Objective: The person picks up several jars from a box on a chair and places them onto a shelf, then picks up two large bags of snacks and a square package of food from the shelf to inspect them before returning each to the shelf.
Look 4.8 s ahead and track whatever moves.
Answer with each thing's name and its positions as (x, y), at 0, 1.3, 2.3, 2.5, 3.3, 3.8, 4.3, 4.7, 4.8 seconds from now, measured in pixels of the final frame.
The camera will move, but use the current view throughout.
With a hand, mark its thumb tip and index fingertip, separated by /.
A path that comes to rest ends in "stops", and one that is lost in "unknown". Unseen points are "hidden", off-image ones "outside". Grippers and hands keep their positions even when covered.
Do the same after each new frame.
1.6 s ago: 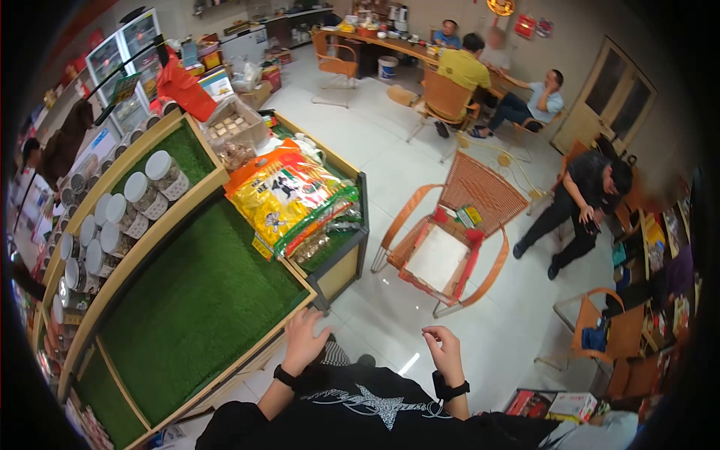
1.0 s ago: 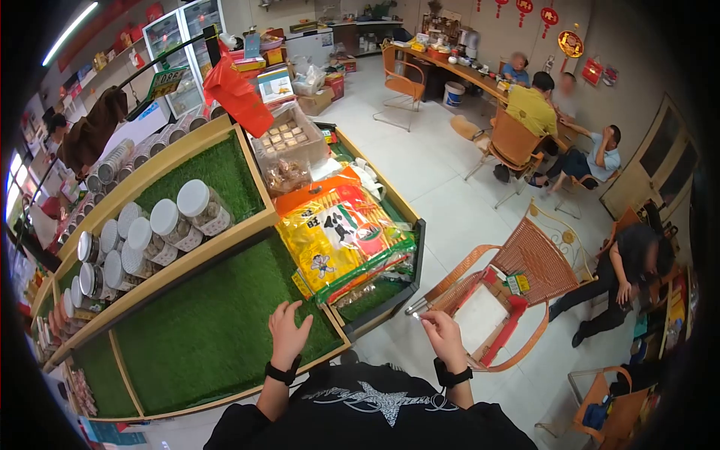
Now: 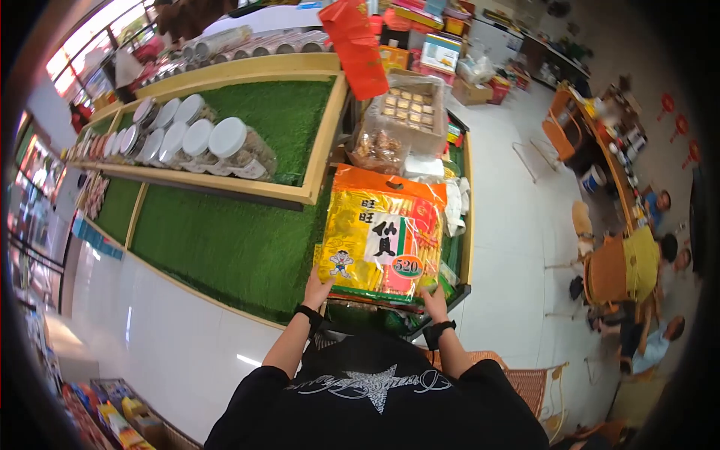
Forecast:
large yellow rice cracker bag: (382, 236) (364, 272) (205, 413) (191, 413) (144, 344) (123, 329) (106, 344) (99, 331) (92, 319)
left hand: (333, 277)/(318, 266) (324, 320)/(310, 309) outside outside (170, 401)/(171, 400) (138, 383)/(140, 381) (127, 390)/(129, 389) (117, 373)/(119, 372) (108, 359)/(110, 359)
right hand: (423, 288)/(436, 282) (420, 302)/(419, 307) (232, 391)/(234, 385) (216, 390)/(219, 384) (170, 322)/(175, 322) (145, 316)/(151, 318) (117, 328)/(122, 328) (109, 312)/(114, 311) (101, 298)/(107, 299)

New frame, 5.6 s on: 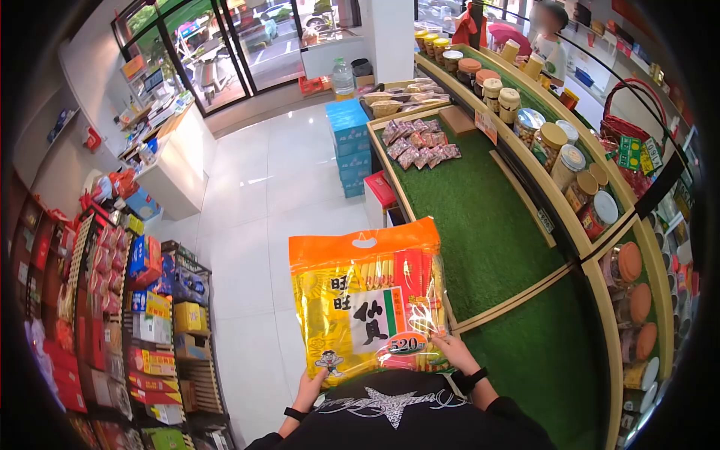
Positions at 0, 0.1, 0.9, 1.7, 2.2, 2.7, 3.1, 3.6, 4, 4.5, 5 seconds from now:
large yellow rice cracker bag: (369, 304) (362, 277) (344, 214) (446, 178) (461, 198) (454, 188) stops
left hand: (325, 370)/(325, 364) (314, 345)/(315, 339) (296, 269)/(299, 268) (392, 181)/(394, 185) (418, 193)/(418, 194) (414, 183)/(413, 182) (412, 182)/(411, 178) (396, 197)/(407, 195) (418, 234)/(421, 235) (392, 269)/(395, 268) (418, 365)/(422, 369)
right hand: (433, 340)/(431, 341) (423, 321)/(422, 324) (392, 261)/(393, 269) (457, 232)/(452, 240) (458, 243)/(457, 250) (450, 228)/(458, 236) (444, 231)/(456, 240) (366, 281)/(368, 292) (304, 313)/(297, 313) (317, 366)/(317, 365) (289, 384)/(291, 384)

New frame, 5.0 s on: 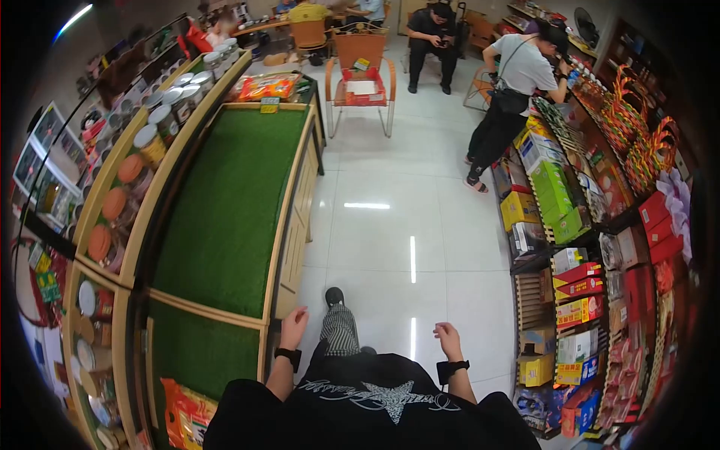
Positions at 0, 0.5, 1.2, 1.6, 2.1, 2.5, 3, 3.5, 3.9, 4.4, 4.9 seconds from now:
left hand: (306, 315)/(305, 309) (294, 189)/(295, 182) (282, 149)/(282, 146) (319, 106)/(319, 101) (326, 81)/(323, 74) (292, 87)/(287, 84) (319, 176)/(318, 181) (334, 146)/(338, 151) (316, 135)/(321, 139) (282, 97)/(281, 107) (288, 88)/(288, 96)
right hand: (437, 327)/(435, 326) (427, 214)/(430, 211) (375, 129)/(380, 118) (402, 101)/(405, 93) (402, 92)/(406, 85) (366, 70)/(371, 62) (321, 61)/(319, 55) (303, 52)/(298, 48) (301, 75)/(300, 76) (293, 83)/(294, 85) (294, 82)/(299, 87)

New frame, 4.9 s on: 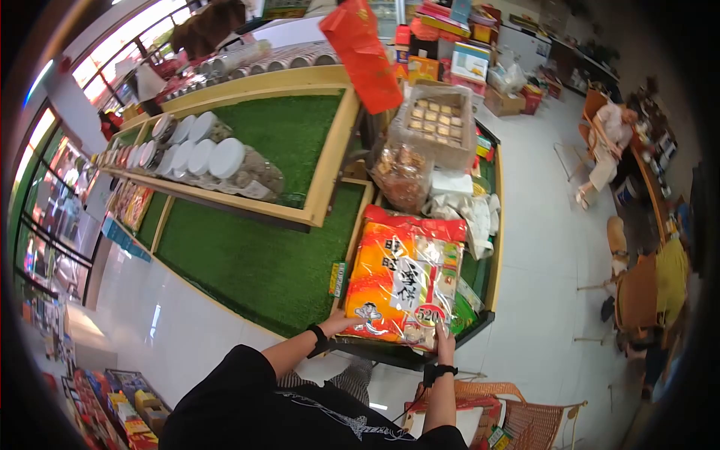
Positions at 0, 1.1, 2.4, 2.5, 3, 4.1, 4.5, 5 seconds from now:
large orange-red snow cracker bag: (403, 279) (152, 355) (113, 293) (112, 290) (90, 283) (112, 224) (117, 217) (154, 209)
left hand: (364, 319)/(364, 316) (159, 407)/(158, 402) (110, 331)/(111, 331) (108, 327)/(109, 327) (89, 317)/(90, 317) (97, 243)/(101, 241) (105, 226)/(108, 224) (142, 225)/(145, 223)
right hand: (439, 325)/(438, 331) (171, 354)/(177, 348) (123, 274)/(127, 270) (122, 272)/(126, 268) (97, 269)/(101, 267) (115, 232)/(120, 233) (116, 234)/(121, 235) (145, 229)/(153, 231)

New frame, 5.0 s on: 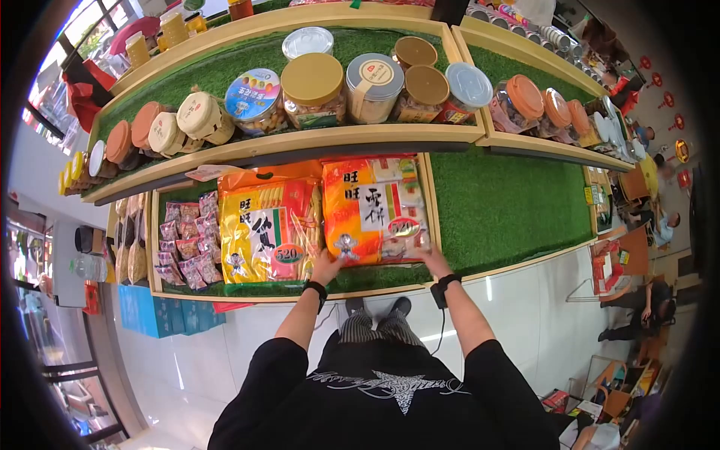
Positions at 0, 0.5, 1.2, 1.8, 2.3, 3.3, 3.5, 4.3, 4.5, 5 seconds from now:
large orange-red snow cracker bag: (375, 210) (374, 217) (399, 220) stops
left hand: (342, 256)/(333, 250) (347, 281)/(333, 260) (344, 293)/(334, 280) (487, 285)/(485, 277) (563, 311)/(564, 304) (609, 265)/(610, 262) (614, 264)/(615, 261) (627, 261)/(627, 257) (629, 243)/(629, 239) (625, 215)/(623, 211)
right hand: (419, 248)/(424, 244) (408, 265)/(423, 248) (430, 294)/(434, 287) (533, 349)/(532, 346) (562, 363)/(561, 359) (611, 310)/(609, 309) (619, 304)/(617, 303) (632, 290)/(631, 289) (635, 273)/(634, 272) (634, 237)/(633, 236)

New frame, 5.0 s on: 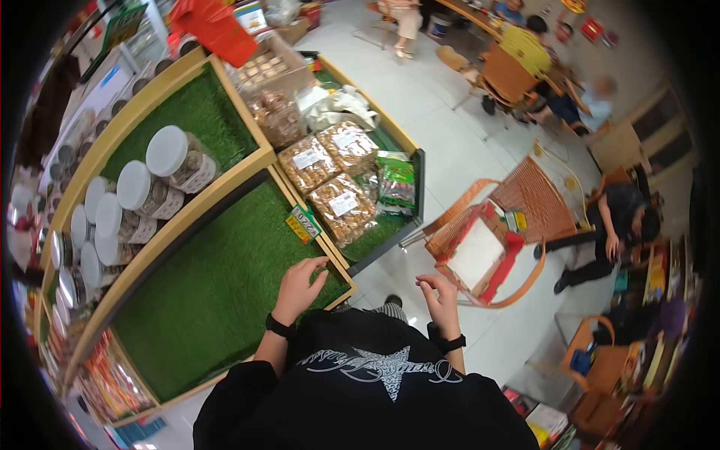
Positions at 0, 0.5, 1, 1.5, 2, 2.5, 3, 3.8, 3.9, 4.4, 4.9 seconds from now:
square clear package of golden pastry: (342, 207) (342, 207) (342, 209) (351, 206) (335, 237) (320, 438) outside outside outside outside (132, 442)
left hand: (325, 273)/(325, 260) (341, 232)/(335, 223) (341, 220)/(326, 233) (353, 224)/(354, 235) (360, 295)/(314, 283) outside outside outside outside outside outside
right hand: (422, 283)/(420, 279) (380, 201)/(376, 195) (365, 200)/(367, 199) (373, 195)/(376, 202) (384, 225)/(362, 209) (353, 411)/(328, 402) (268, 449)/(252, 440) (186, 447)/(183, 439) outside/(180, 447) outside (133, 437)/(126, 425)

